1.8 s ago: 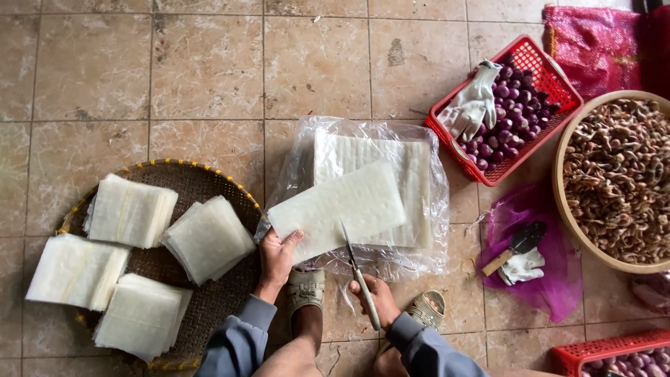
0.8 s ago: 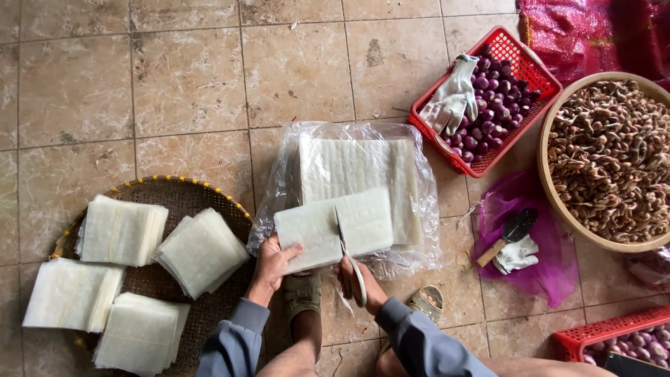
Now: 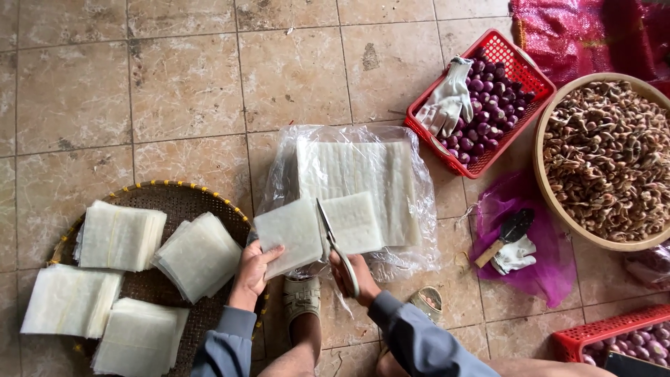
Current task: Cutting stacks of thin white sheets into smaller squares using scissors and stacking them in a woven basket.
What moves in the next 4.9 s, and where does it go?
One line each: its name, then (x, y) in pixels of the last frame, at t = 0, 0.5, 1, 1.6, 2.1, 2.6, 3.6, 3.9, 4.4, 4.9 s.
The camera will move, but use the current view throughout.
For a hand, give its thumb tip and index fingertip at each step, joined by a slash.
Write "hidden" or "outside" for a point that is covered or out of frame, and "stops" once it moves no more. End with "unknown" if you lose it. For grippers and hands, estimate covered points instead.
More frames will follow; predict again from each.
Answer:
metal scissors: (337, 251) (361, 291) (368, 297) stops
small bundle of cut white sheets: (289, 237) (351, 218) (343, 214) (346, 223) (194, 247) (190, 261) hidden hidden hidden hidden
thick stack of white squares: (198, 257) (198, 257) (198, 257) (198, 257) (198, 257) (198, 257) (187, 262) (187, 260) (186, 261) (217, 289)
left hand: (282, 247)/(276, 241) (342, 229)/(335, 224) (343, 226)/(314, 207) (335, 230)/(322, 222) (187, 268)/(181, 265) (180, 274)/(164, 280) (180, 260)/(175, 275) (173, 261)/(166, 274) (177, 260)/(162, 266) (222, 301)/(205, 291)
right hand: (330, 254)/(336, 275) (375, 313)/(382, 301) (359, 231)/(376, 214) (371, 235)/(382, 219) (461, 264)/(461, 264) (473, 240)/(477, 242) (190, 261)/(215, 244) (195, 256)/(219, 250) (197, 257)/(214, 251) (205, 281)/(236, 275)

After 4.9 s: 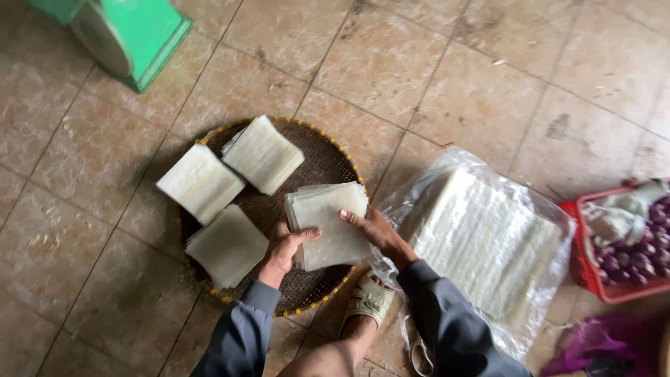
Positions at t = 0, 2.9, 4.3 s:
thick stack of white squares: (328, 224) outside outside
right hand: (331, 212)/(344, 222) outside outside

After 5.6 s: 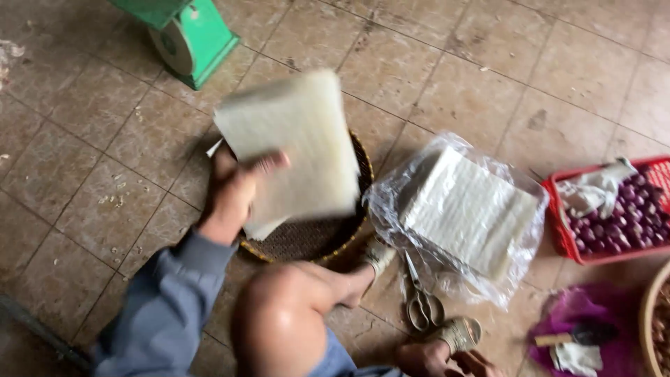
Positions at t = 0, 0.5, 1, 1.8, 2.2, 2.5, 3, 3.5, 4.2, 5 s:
thick stack of white squares: (290, 149) (229, 145) (232, 139) (242, 140) stops
batch of large white sheets: hidden hidden hidden (477, 184) (477, 184) (479, 188) (456, 222) (457, 223) (473, 195) (480, 208)
clear plastic bag of sheets: (461, 218) (461, 218) (461, 218) (469, 185) (473, 180) (474, 183) (482, 180) stops
left hand: (292, 158)/(270, 141) (233, 134)/(217, 147) (228, 136)/(201, 142) (399, 197)/(394, 203) (423, 196)/(425, 179) (415, 199)/(408, 194) (394, 216)/(389, 208) (403, 222)/(395, 216) (412, 214)/(405, 195) (410, 194)/(405, 196)

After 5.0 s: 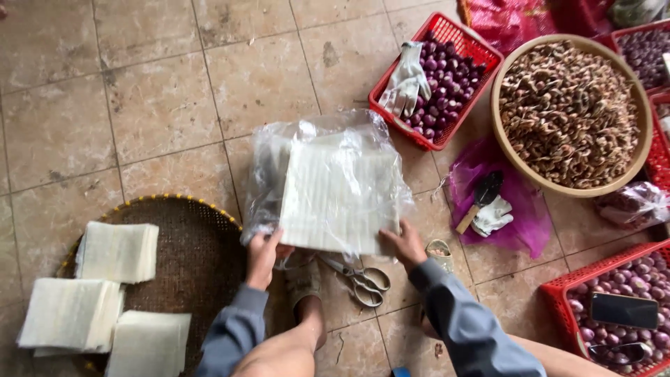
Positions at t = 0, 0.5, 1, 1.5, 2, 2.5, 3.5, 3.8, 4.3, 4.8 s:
metal scissors: (361, 281) (361, 281) (361, 281) (361, 281) (361, 281) (364, 294) (367, 200) stops
batch of large white sheets: (340, 199) (338, 268) (347, 374) (370, 367) (325, 212) (313, 223) (295, 230) (297, 225) (281, 224) (283, 193)
clear plastic bag of sheets: (327, 173) (328, 182) (340, 195) (364, 186) (364, 209) (323, 204) stops
left hand: (279, 230)/(278, 231) (295, 283)/(284, 253) outside/(316, 303) outside/(314, 301) (285, 238)/(276, 214) (277, 240)/(269, 231) (273, 255)/(263, 251) (272, 267)/(267, 255) (258, 279)/(254, 269) (263, 238)/(259, 225)
right hand: (374, 231)/(384, 227) (415, 252)/(412, 258) (443, 211)/(443, 204) (425, 281)/(418, 279) (383, 305)/(382, 305) (381, 317)/(379, 305) (345, 220)/(349, 214) (296, 215)/(298, 216) (363, 142)/(370, 123) (409, 207)/(403, 203)

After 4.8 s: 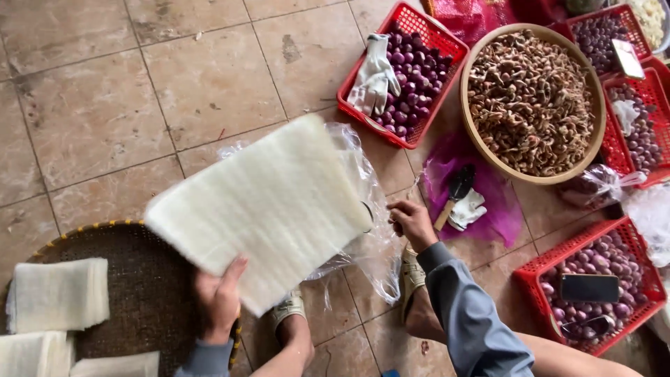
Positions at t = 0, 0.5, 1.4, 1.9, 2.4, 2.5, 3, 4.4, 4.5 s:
batch of large white sheets: (262, 213) (288, 201) (292, 203) (292, 202) (291, 201) (291, 201) (291, 203) (290, 208) (296, 206)
left hand: (242, 261)/(236, 247) (263, 222)/(246, 218) (281, 243)/(236, 229) (287, 241)/(242, 228) (285, 238)/(240, 225) (286, 238)/(243, 224) (284, 235)/(242, 223) (272, 233)/(261, 230) (278, 237)/(276, 238)
right hand: (394, 211)/(389, 208) (425, 201)/(425, 193) (332, 228)/(341, 203) (331, 231)/(337, 208) (333, 232)/(337, 212) (333, 231)/(336, 212) (333, 232)/(336, 214) (336, 226)/(340, 211) (336, 226)/(340, 211)

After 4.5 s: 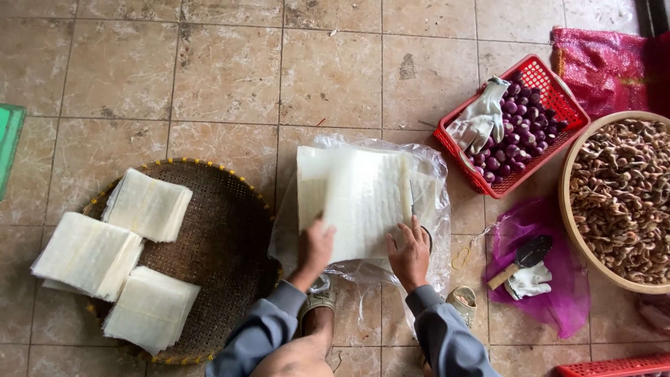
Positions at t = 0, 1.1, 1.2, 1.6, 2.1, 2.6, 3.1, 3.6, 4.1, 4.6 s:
metal scissors: (418, 218) (417, 220) (417, 220) (420, 222) (450, 285) (373, 286) (372, 279) (375, 276) (374, 268) (374, 261)
batch of large white sheets: (361, 203) (342, 199) (339, 198) (315, 184) (337, 185) (345, 189) (344, 189) (356, 197) (359, 205) (356, 211)
left hand: (339, 225)/(335, 226) (312, 223)/(306, 215) (309, 223)/(303, 214) (288, 219)/(281, 208) (309, 217)/(307, 209) (316, 221)/(313, 214) (316, 223)/(315, 216) (322, 227)/(321, 223) (323, 233)/(322, 227) (321, 235)/(320, 227)
right hand: (390, 236)/(399, 224) (414, 245)/(418, 237) (414, 244)/(420, 237) (418, 252)/(427, 232) (435, 291)/(437, 288) (367, 298)/(357, 296) (363, 287)/(364, 297) (366, 280)/(365, 292) (366, 271)/(362, 288) (368, 257)/(361, 283)

